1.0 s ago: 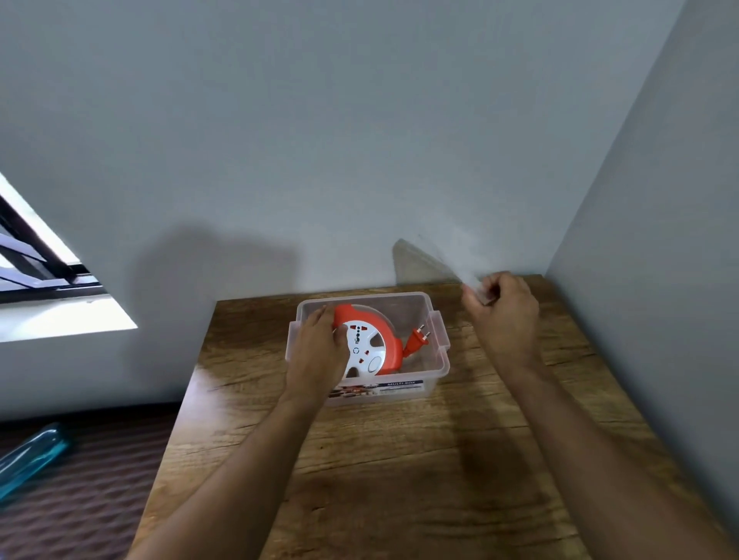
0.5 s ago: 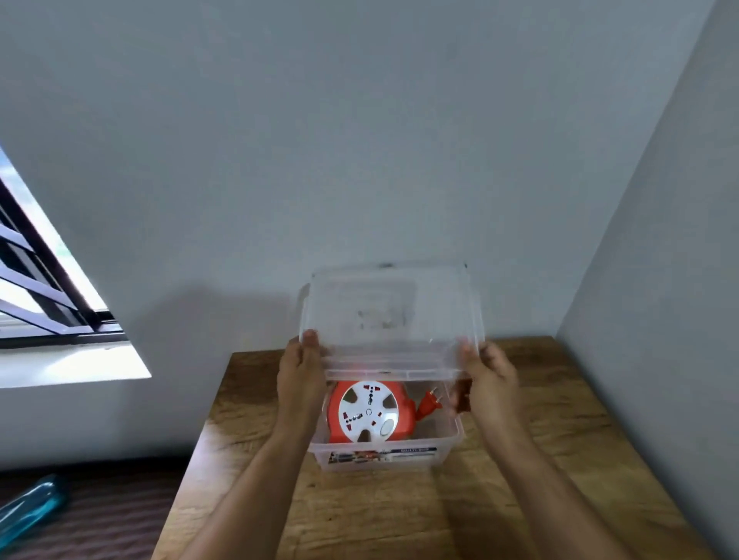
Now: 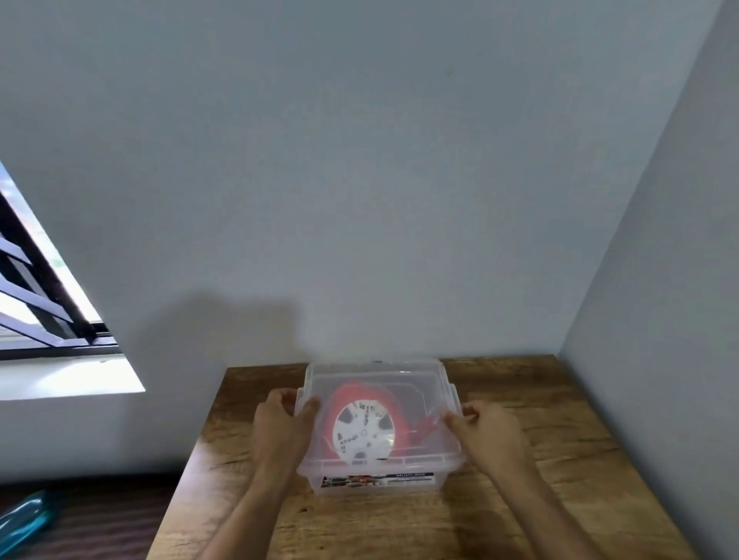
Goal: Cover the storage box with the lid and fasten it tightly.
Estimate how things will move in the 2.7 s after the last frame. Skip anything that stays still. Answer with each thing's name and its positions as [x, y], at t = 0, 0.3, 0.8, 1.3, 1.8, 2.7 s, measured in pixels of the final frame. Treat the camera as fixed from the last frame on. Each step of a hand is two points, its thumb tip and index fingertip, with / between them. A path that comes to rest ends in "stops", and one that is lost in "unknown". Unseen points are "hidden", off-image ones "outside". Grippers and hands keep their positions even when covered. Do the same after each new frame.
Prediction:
red box latch: hidden hidden hidden [290, 447] [299, 402] hidden
left hand: [315, 393]/[293, 391] [311, 402]/[300, 401] [309, 414]/[310, 416] [317, 414]/[319, 416] [308, 404]/[318, 417] [321, 372]/[297, 336]
right hand: [442, 409]/[454, 416] [436, 421]/[453, 433] [450, 436]/[450, 434] [441, 433]/[438, 429] [446, 426]/[443, 429] [438, 408]/[453, 348]

